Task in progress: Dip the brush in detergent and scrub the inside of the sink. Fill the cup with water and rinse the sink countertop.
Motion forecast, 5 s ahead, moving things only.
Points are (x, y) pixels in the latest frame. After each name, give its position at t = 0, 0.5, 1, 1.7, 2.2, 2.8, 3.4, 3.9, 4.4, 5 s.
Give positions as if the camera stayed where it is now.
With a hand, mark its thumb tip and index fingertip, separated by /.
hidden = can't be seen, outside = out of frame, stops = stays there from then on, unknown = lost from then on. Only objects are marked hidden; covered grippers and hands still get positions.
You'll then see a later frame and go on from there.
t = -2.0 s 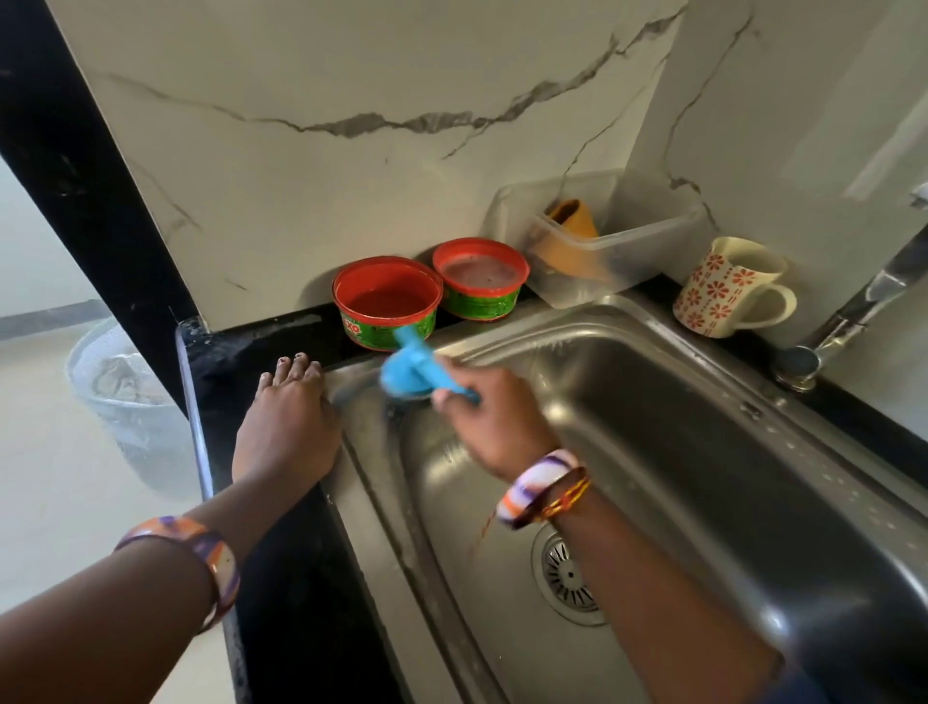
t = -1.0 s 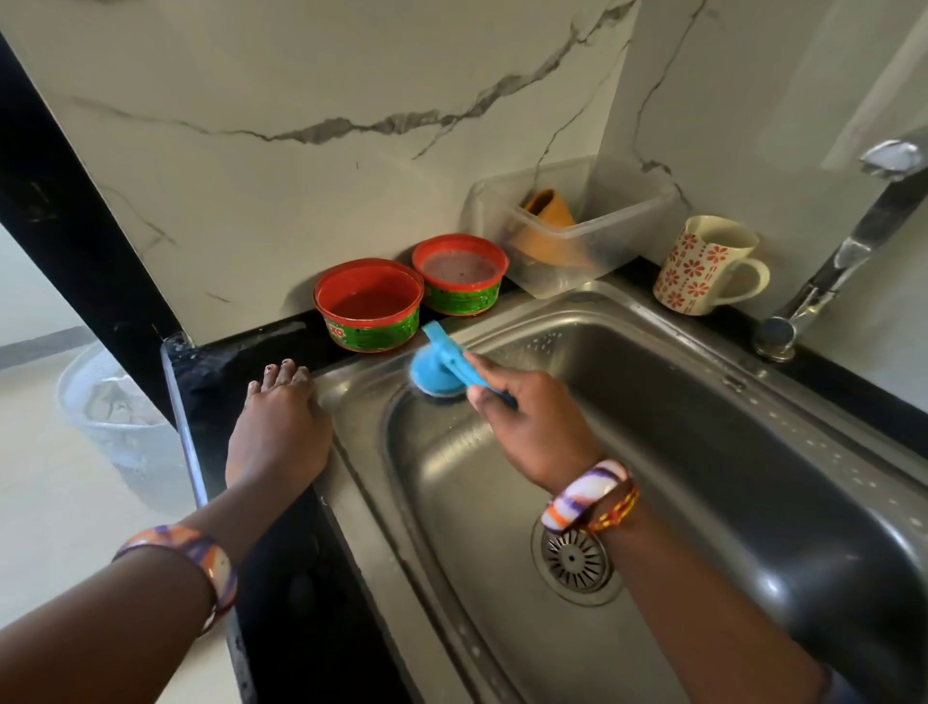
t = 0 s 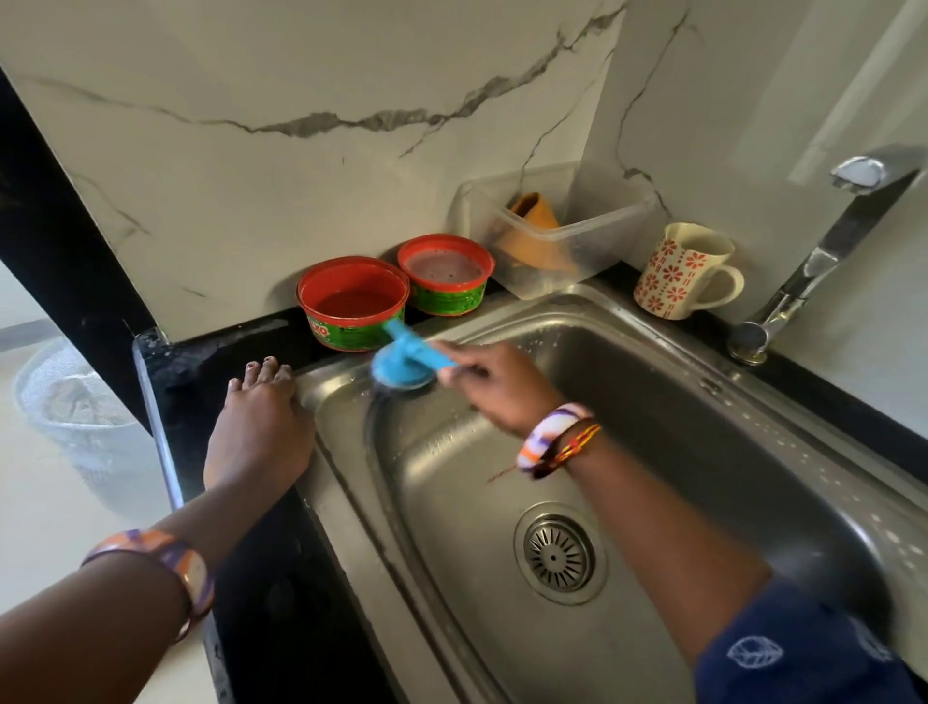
blue scrub brush: (410, 359) (513, 322) (570, 303) (523, 317) (745, 391) (227, 382) (164, 367) (174, 350) hidden hidden
cream mug with red flowers: (683, 271) (683, 271) (683, 271) (683, 271) (683, 271) (683, 271) (683, 271) (683, 271) (694, 253) (663, 296)
left hand: (289, 391)/(279, 352) (287, 392)/(280, 349) (287, 388)/(280, 348) (290, 391)/(282, 350) (289, 401)/(284, 362) (191, 394)/(219, 385) (199, 433)/(227, 410) (651, 475)/(678, 442) (728, 265)/(704, 262) (656, 270)/(640, 283)
right hand: (443, 369)/(431, 342) (519, 343)/(511, 321) (595, 306)/(592, 290) (557, 318)/(551, 303) (773, 409)/(779, 397) (270, 465)/(275, 418) (200, 441)/(229, 436) (657, 455)/(651, 456) (738, 309)/(732, 290) (701, 273)/(681, 298)

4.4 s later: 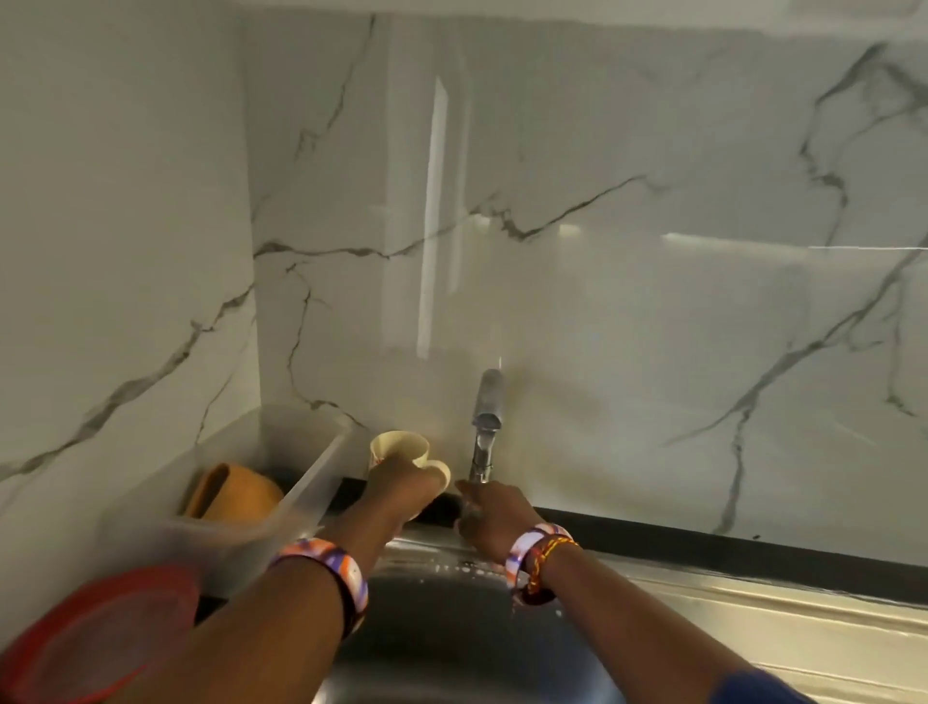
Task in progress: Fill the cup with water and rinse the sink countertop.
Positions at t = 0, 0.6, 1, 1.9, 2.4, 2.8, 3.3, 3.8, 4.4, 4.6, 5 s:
cream mug with red flowers: (402, 457) (394, 496) (470, 549) (446, 654) (446, 690) outside outside (440, 702) outside stops
left hand: (435, 473)/(415, 471) (380, 487)/(371, 501) (448, 489)/(437, 541) (457, 501)/(441, 524) stops
right hand: (461, 511)/(448, 491) (417, 479)/(412, 505) (496, 521)/(493, 539) (470, 625)/(472, 666) (469, 659)/(468, 695) (464, 671)/outside (466, 674)/(465, 703) (462, 671)/(462, 700) (465, 673)/(464, 703) (463, 677)/outside (460, 679)/outside

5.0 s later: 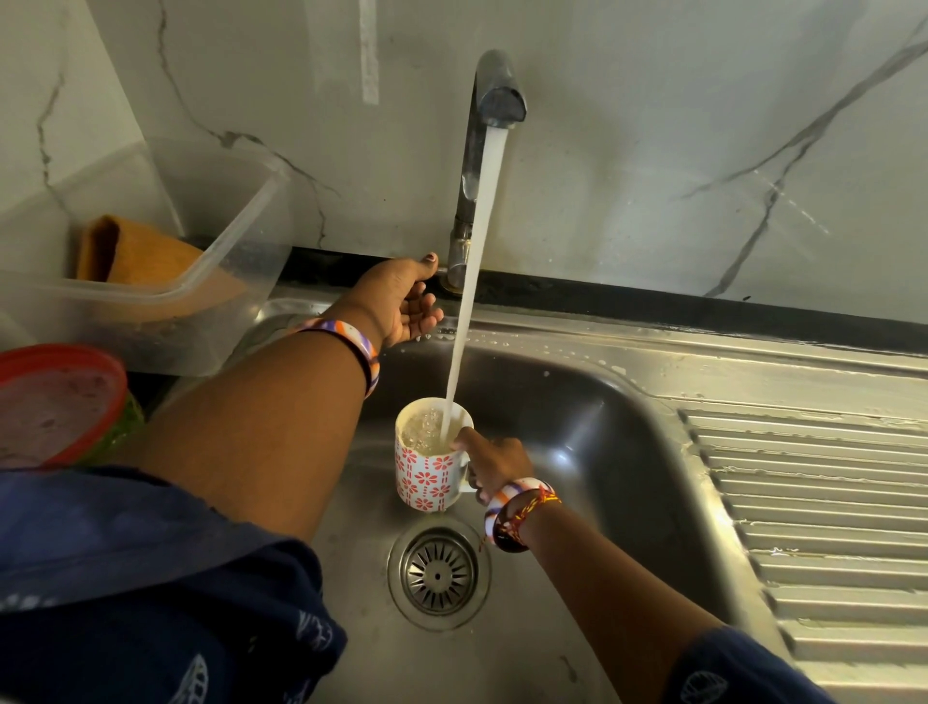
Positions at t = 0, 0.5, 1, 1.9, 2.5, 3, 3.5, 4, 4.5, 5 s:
cream mug with red flowers: (432, 456) (434, 459) (450, 394) outside outside outside outside outside outside outside
chrome faucet handle: (451, 274) (451, 278) (463, 260) (472, 273) stops
left hand: (438, 260)/(429, 288) (440, 261)/(439, 285) (470, 236)/(460, 259) outside outside outside outside outside outside outside
right hand: (452, 431)/(454, 451) (453, 435)/(455, 456) (476, 350)/(472, 385) outside outside outside unknown

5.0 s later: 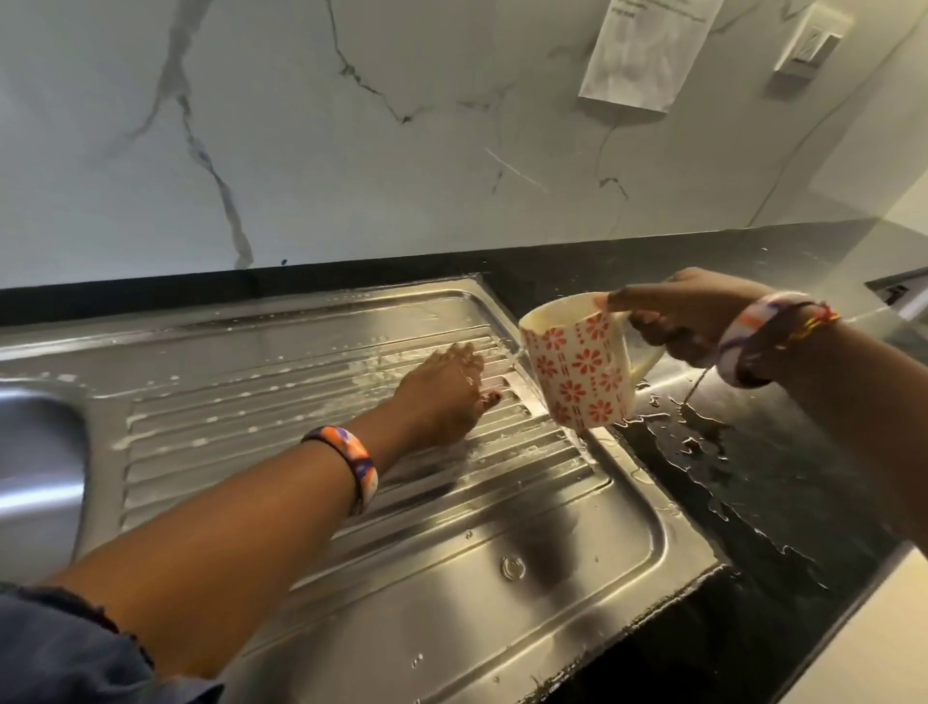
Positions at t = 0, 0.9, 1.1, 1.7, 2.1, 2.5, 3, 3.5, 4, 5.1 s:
cream mug with red flowers: (579, 361) (537, 281) (498, 268) (269, 302) outside outside outside outside outside outside
left hand: (502, 389)/(484, 341) (500, 330)/(479, 289) (468, 324)/(444, 283) (283, 350)/(233, 310) (17, 540)/outside outside outside outside outside outside
right hand: (596, 301)/(620, 336) (502, 251)/(534, 252) (463, 246)/(495, 236) (245, 292)/(264, 266) outside outside outside outside outside outside

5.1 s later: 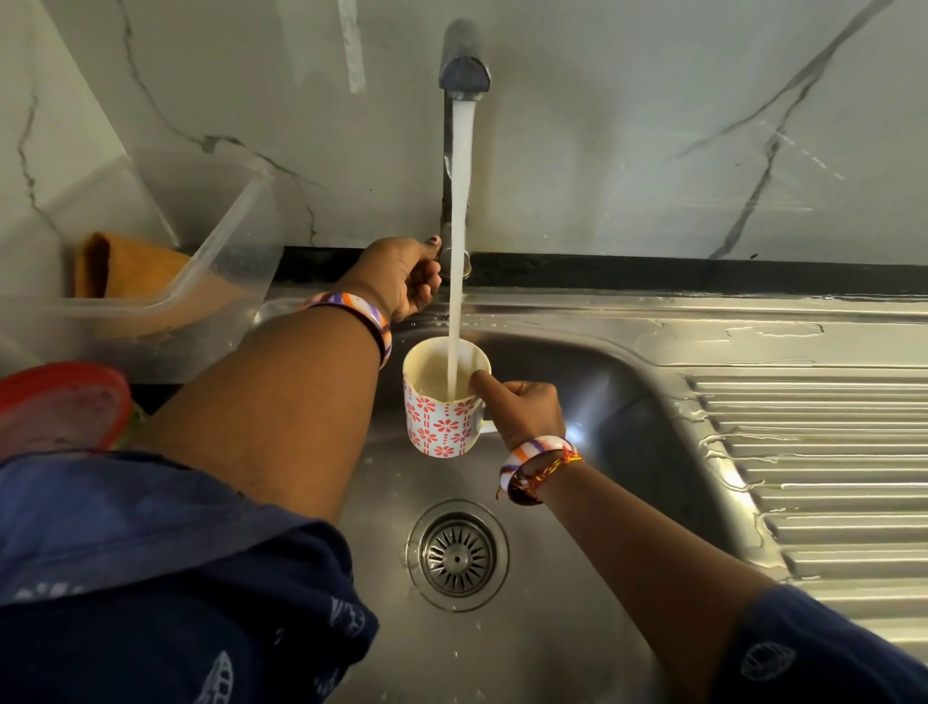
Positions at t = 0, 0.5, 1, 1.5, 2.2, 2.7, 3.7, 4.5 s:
cream mug with red flowers: (444, 398) (446, 398) (447, 397) (446, 395) (669, 412) outside outside outside
left hand: (440, 244)/(442, 264) (439, 243)/(441, 263) (440, 243)/(440, 262) (438, 245)/(440, 266) (578, 324)/(571, 334) outside outside outside
right hand: (472, 370)/(473, 406) (471, 371)/(474, 407) (472, 368)/(474, 404) (471, 366)/(475, 403) (746, 358)/(786, 410) outside outside outside

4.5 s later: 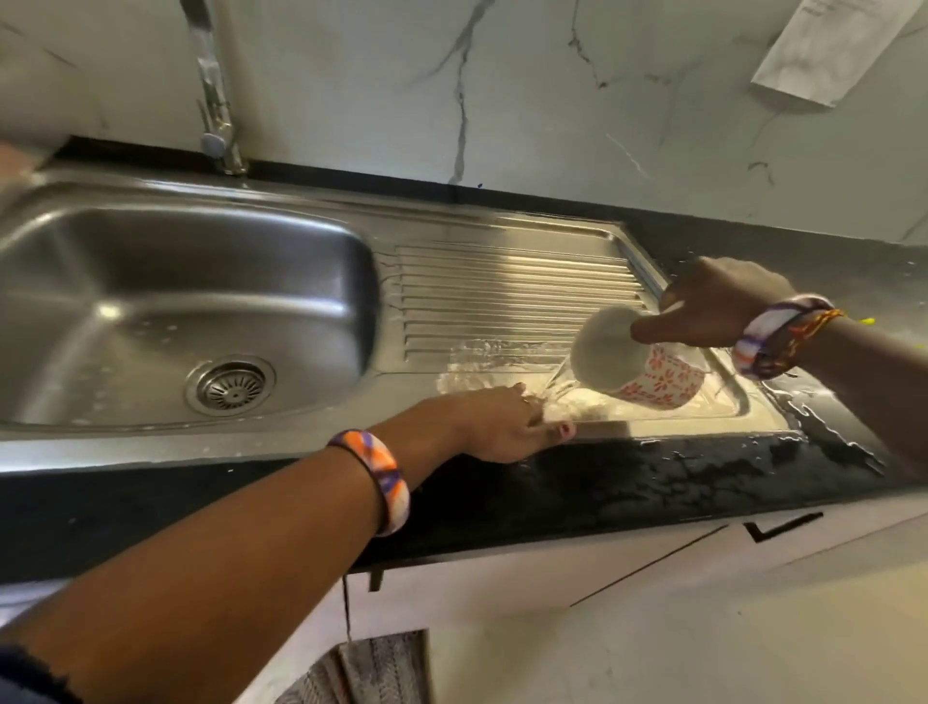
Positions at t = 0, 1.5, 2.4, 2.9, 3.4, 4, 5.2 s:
cream mug with red flowers: (635, 360) (592, 262) (652, 235) (493, 186) (252, 163) (181, 234) (183, 242)
chrome faucet handle: (215, 142) (215, 142) (215, 142) (215, 142) (217, 151) (220, 155) (221, 161)
left hand: (570, 428)/(537, 421) (541, 313)/(535, 282) (627, 277)/(616, 252) (483, 245)/(467, 219) (207, 132)/(188, 147) (196, 132)/(197, 150) (182, 127)/(188, 154)
right hand: (618, 313)/(654, 324) (569, 246)/(594, 234) (640, 223)/(669, 223) (484, 179)/(494, 188) (239, 153)/(267, 151) (205, 220)/(206, 235) (207, 216)/(210, 239)

